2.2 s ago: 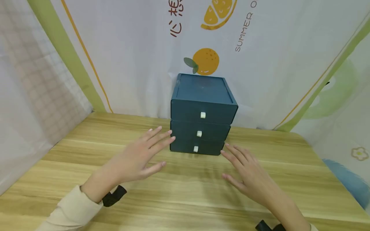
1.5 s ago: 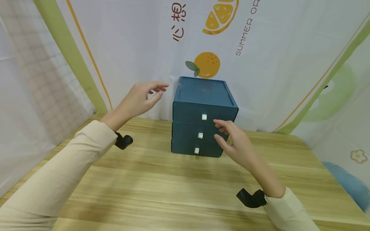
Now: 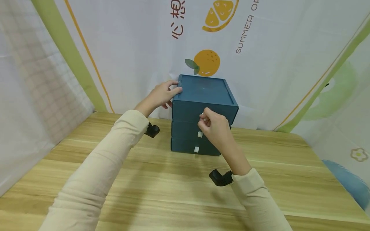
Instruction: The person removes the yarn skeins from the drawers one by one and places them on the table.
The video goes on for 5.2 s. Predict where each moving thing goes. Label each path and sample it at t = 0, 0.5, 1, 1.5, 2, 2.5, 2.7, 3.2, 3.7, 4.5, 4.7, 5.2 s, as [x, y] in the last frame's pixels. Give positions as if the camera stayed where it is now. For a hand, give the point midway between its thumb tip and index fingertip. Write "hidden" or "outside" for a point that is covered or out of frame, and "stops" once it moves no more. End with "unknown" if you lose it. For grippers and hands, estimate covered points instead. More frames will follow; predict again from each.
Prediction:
blue top drawer with white knob: [205, 114] [205, 116] [205, 123] [206, 126] [206, 133] stops
white yarn skein: hidden hidden [221, 114] [221, 114] [221, 114] [221, 114] [221, 114] [221, 114] [215, 119] [214, 120] [215, 120] [217, 117]
right hand: [199, 121] [199, 125] [200, 135] [201, 142] [203, 153] [202, 153] [207, 145] [216, 117] [212, 119] [209, 133] [208, 131] [208, 124]

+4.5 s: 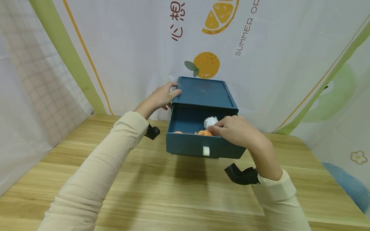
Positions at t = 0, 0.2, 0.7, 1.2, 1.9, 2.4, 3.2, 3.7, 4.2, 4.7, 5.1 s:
white yarn skein: [213, 124] [214, 123] [216, 120] [218, 120] [227, 110] [256, 107] [254, 131] [248, 146] [245, 156] [241, 165] [241, 169]
right hand: [208, 136] [208, 134] [207, 127] [213, 122] [223, 111] [253, 106] [249, 132] [241, 147] unknown

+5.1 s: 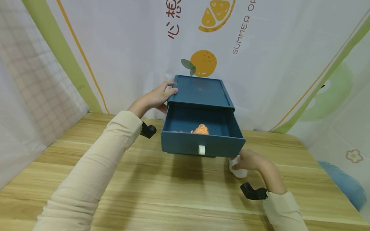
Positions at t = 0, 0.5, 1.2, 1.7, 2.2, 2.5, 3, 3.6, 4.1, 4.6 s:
white yarn skein: [237, 168] [239, 176] [245, 180] [245, 181] [241, 180] stops
orange yarn skein: [200, 131] [200, 131] [200, 131] [200, 131] [200, 131] [200, 131] [200, 131] [177, 132] [190, 131] [196, 125]
right hand: [228, 161] [236, 175] [240, 179] [240, 176] [246, 130] [234, 122] [199, 126] [197, 143] [203, 129] [210, 120]

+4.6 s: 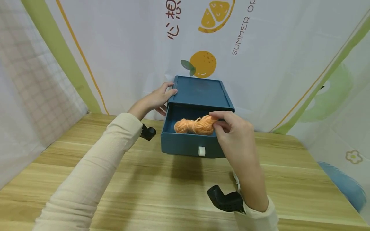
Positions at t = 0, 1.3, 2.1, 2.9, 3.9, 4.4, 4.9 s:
orange yarn skein: [195, 126] [238, 126] [266, 156] [260, 178] [262, 180] stops
right hand: [210, 121] [263, 123] [282, 154] [270, 180] [258, 172] [236, 164] [198, 156]

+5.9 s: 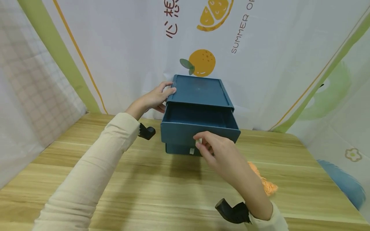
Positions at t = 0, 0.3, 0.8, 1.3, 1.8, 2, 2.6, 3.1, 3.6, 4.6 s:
blue top drawer with white knob: [200, 130] [200, 126] [200, 120] [199, 116] stops
right hand: [192, 143] [192, 137] [193, 128] [193, 122] [192, 123] [192, 123] [190, 124] [191, 125] [190, 138] [186, 141]

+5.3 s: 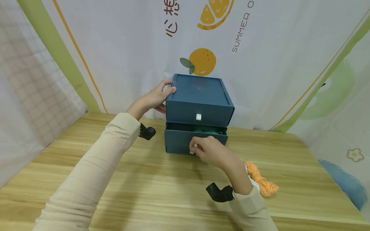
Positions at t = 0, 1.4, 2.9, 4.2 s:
blue middle drawer with white knob: [195, 140] [194, 156] stops
right hand: [188, 150] [191, 176] [196, 150] [195, 153]

